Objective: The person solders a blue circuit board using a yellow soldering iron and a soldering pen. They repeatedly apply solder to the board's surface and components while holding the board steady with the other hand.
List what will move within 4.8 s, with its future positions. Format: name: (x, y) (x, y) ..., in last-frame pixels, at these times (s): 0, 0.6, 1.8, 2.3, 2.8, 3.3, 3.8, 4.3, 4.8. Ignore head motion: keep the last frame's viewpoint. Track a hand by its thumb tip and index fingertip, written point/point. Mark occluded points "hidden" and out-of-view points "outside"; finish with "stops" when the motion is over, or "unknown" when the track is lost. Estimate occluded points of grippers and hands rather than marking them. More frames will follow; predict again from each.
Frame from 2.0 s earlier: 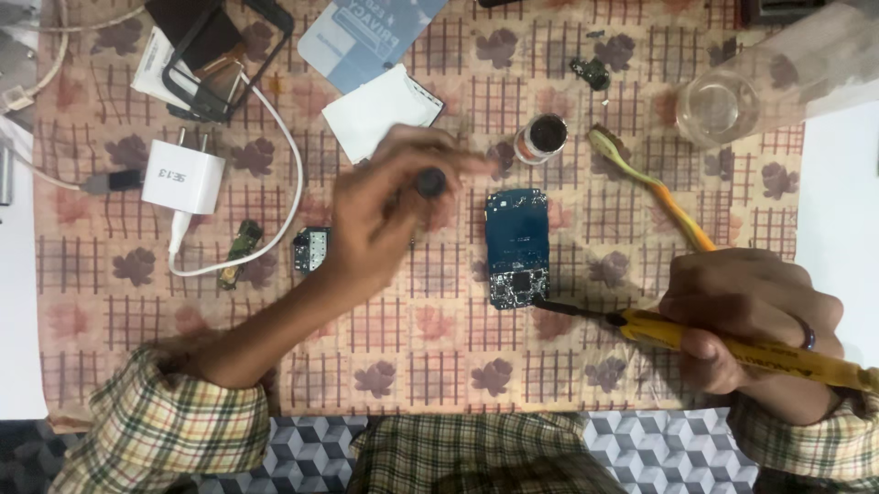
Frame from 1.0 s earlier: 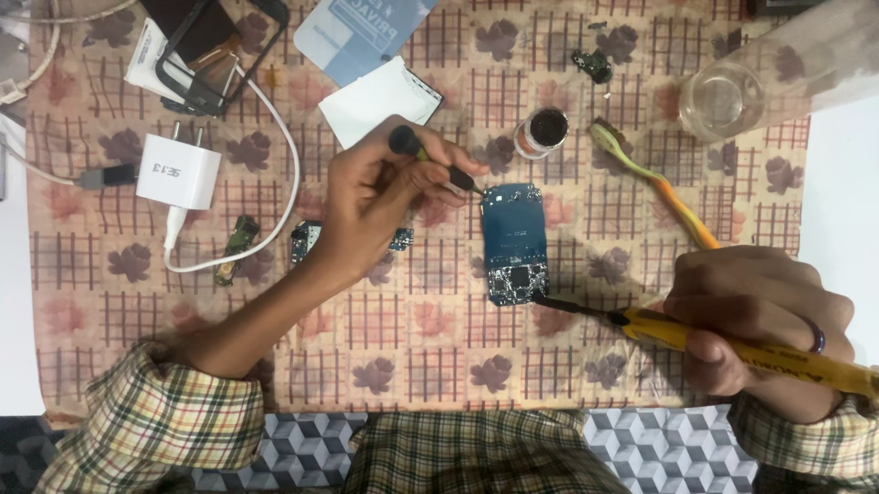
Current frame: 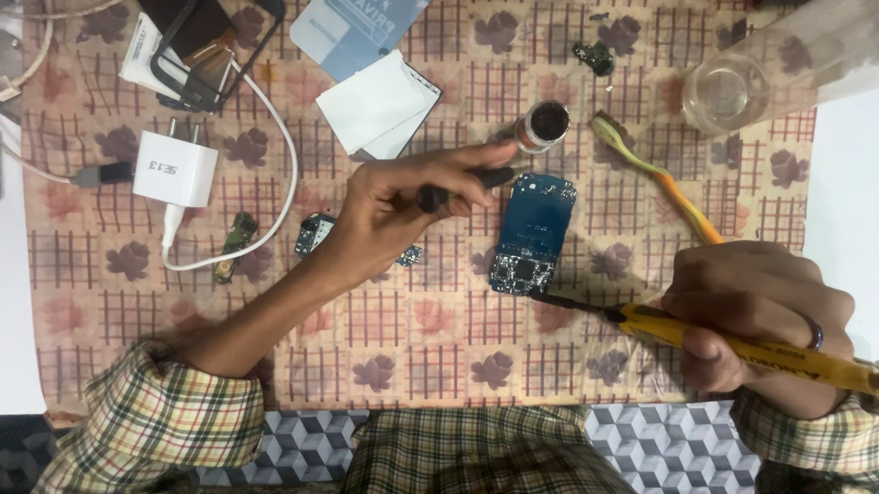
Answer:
blue circuit board with black chip: (533, 233) (537, 232) (502, 236) (508, 242) (509, 246) (526, 245) (522, 237) (508, 234) (508, 234)
yellow soldering iron: (714, 340) (711, 338) (702, 332) (709, 345) (704, 330) (703, 332) (698, 327) (696, 332) (682, 325)
black and green screwdriver: (467, 188) (475, 235) (397, 187) (477, 238) (462, 270) (472, 294) (464, 290) (420, 162) (428, 174)
left hand: (456, 196)/(479, 204) (451, 218)/(509, 244) (416, 192)/(448, 184) (447, 191)/(510, 194) (443, 206)/(521, 205) (468, 219)/(518, 209) (521, 287)/(504, 200) (431, 157)/(437, 135) (430, 174)/(437, 162)
right hand: (678, 315)/(681, 303) (681, 307)/(684, 302) (680, 310)/(682, 310) (703, 345)/(729, 347) (687, 345)/(731, 355) (699, 357)/(731, 359) (679, 342)/(725, 321) (699, 362)/(712, 342) (668, 338)/(689, 313)

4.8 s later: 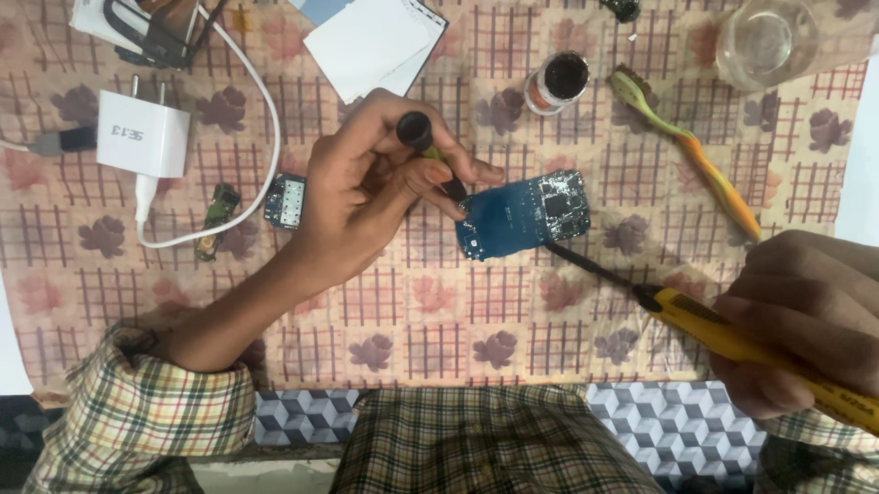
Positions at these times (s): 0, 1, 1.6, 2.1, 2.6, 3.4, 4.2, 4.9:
yellow soldering iron: (714, 331) (709, 299) (668, 293) (665, 289) (656, 284) (659, 288) (652, 292) (661, 287)
black and green screwdriver: (434, 156) (432, 155) (429, 148) (430, 148) (428, 147) (427, 148) (424, 143) (410, 127)
left hand: (437, 155)/(446, 143) (443, 158)/(443, 140) (443, 159)/(433, 139) (443, 157)/(434, 137) (440, 161)/(431, 141) (442, 160)/(434, 132) (440, 160)/(432, 132) (407, 125)/(408, 102)
right hand: (698, 344)/(724, 318) (731, 349)/(728, 307) (665, 314)/(665, 268) (650, 300)/(648, 260) (646, 302)/(651, 258) (653, 305)/(646, 289) (666, 309)/(652, 316) (649, 317)/(641, 271)

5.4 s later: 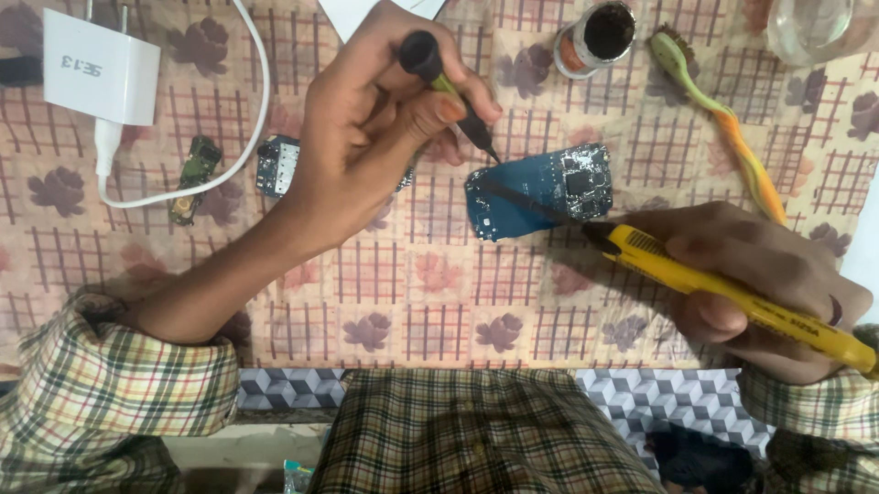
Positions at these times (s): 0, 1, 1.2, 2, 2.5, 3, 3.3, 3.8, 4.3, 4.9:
yellow soldering iron: (683, 277) (683, 279) (679, 280) (675, 287) (675, 278) (671, 273) (676, 274) (672, 273) (671, 272) (669, 264)
black and green screwdriver: (448, 93) (463, 111) (450, 97) (466, 121) (468, 119) (468, 116) (465, 113) stops
left hand: (451, 94)/(456, 76) (461, 112)/(468, 105) (452, 98)/(464, 82) (471, 118)/(479, 106) (471, 118)/(476, 103) (470, 117)/(476, 102) (468, 116)/(470, 99) (467, 117)/(478, 88) (474, 118)/(477, 87) (467, 115)/(475, 81)
right hand: (696, 287)/(680, 247) (704, 289)/(711, 257) (695, 290)/(698, 256) (712, 291)/(691, 257) (716, 302)/(681, 271) (697, 286)/(705, 246) (703, 288)/(704, 243) (694, 234)/(659, 209) (694, 282)/(694, 251) (682, 270)/(685, 239)

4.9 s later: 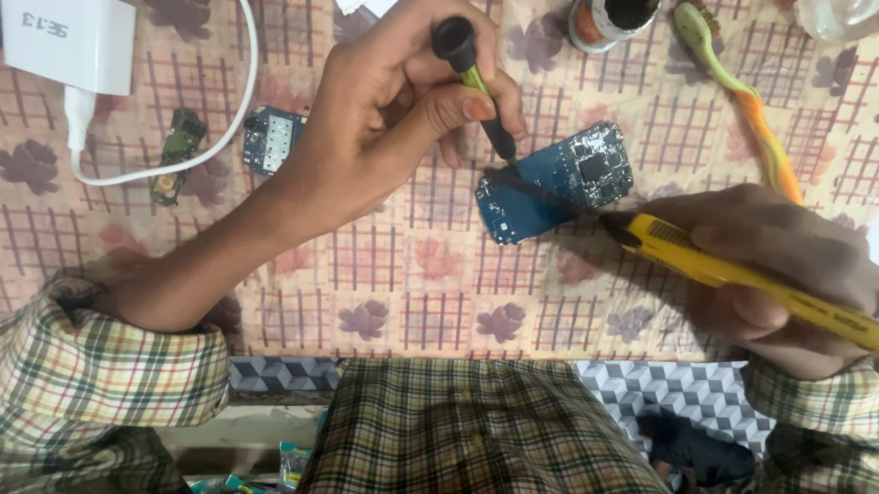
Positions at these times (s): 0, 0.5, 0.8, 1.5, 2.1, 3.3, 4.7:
yellow soldering iron: (689, 259) (690, 270) (691, 267) (689, 264) (699, 276) (762, 128) (811, 184)
black and green screwdriver: (477, 85) (474, 86) (476, 87) (474, 88) (473, 85) (529, 227) (482, 154)
left hand: (478, 92)/(489, 52) (478, 94)/(486, 37) (476, 93)/(489, 36) (475, 90)/(487, 36) (464, 91)/(484, 36) (525, 222)/(544, 226) (476, 151)/(484, 136)
right hand: (703, 266)/(708, 233) (754, 295)/(726, 259) (715, 251)/(636, 245) (715, 295)/(701, 256) (744, 284)/(707, 242) (806, 192)/(797, 115) (860, 205)/(826, 169)

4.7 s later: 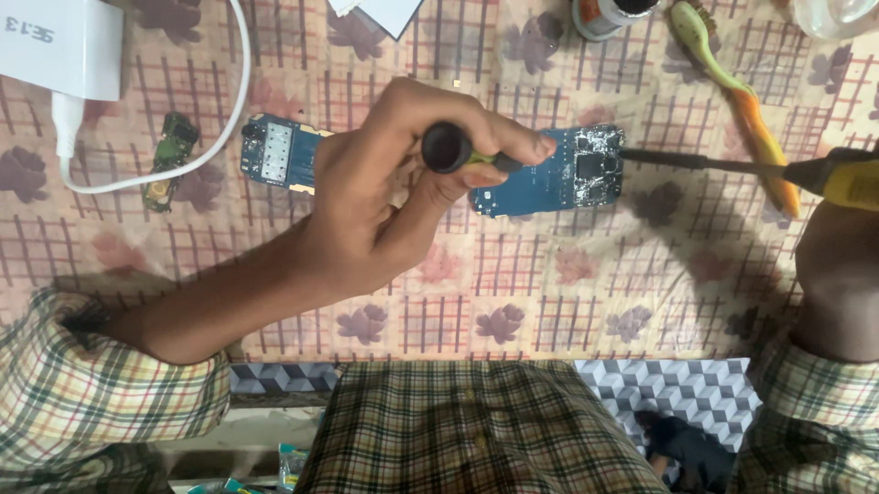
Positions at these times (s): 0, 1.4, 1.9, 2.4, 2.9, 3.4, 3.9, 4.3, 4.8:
left hand: (473, 153)/(482, 136) (490, 165)/(502, 141) stops
right hand: (860, 197)/(826, 159) (855, 185)/(813, 165) (869, 195)/(816, 184) (857, 196)/(812, 178) (852, 191)/(810, 177) (847, 196)/(807, 184) (848, 193)/(808, 182) (843, 190)/(805, 180) (838, 190)/(801, 180)

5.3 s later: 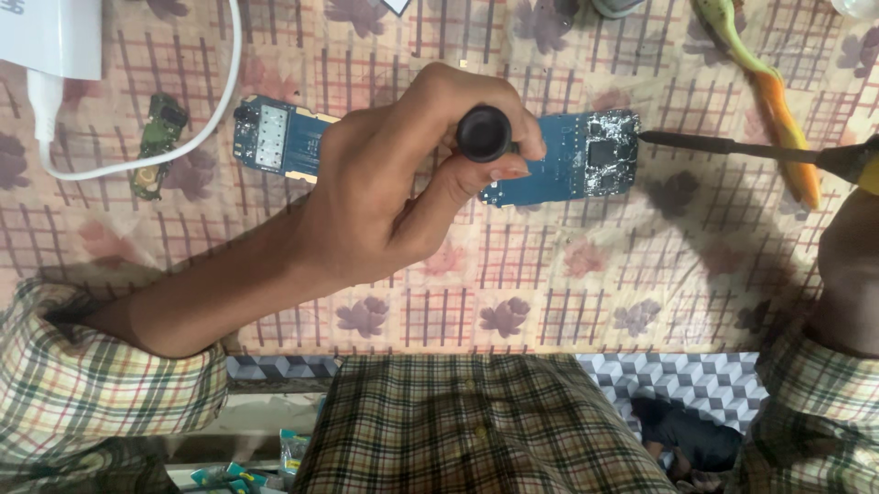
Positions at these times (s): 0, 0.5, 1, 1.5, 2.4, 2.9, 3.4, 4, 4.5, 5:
right hand: (856, 179)/(818, 169) (853, 180)/(818, 170) (851, 180)/(817, 170) (851, 183)/(819, 174) (849, 185)/(821, 176) (848, 187)/(823, 178) (846, 189)/(824, 180) stops

